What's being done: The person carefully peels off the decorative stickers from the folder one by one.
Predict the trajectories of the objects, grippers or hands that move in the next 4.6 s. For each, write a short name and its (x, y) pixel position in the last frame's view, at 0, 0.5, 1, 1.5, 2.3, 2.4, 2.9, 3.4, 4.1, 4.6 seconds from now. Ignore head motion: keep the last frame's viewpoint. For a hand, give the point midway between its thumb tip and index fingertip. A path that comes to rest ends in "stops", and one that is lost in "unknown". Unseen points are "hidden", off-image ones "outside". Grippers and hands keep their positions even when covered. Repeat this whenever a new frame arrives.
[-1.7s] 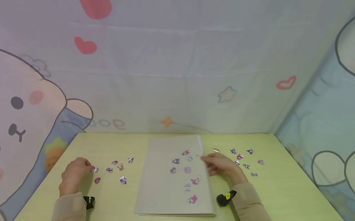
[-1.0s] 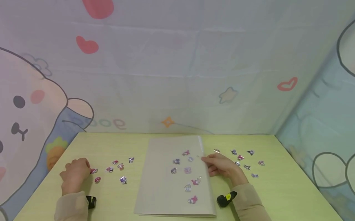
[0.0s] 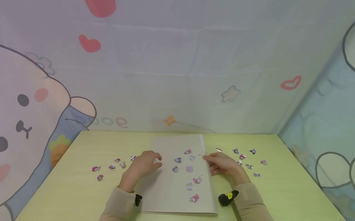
small purple character sticker: (175, 169) (175, 169) hidden hidden (140, 165) (132, 167) (113, 177) stops
left hand: (167, 159) (180, 161) (181, 164) (182, 163) (148, 160) (140, 161) (121, 170) (120, 171) (134, 165) (165, 155)

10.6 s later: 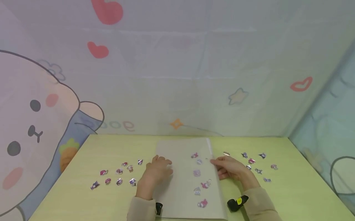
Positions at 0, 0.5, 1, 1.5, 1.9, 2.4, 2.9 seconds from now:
square lilac sticker: (197, 173) (197, 173) (197, 173) (198, 174) (199, 174) (186, 165) (163, 160)
left hand: (177, 162) (195, 165) (197, 168) (198, 167) (200, 165) (188, 160) (167, 155)

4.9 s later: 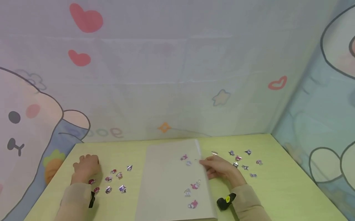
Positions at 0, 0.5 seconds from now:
left hand: (110, 162) (157, 153)

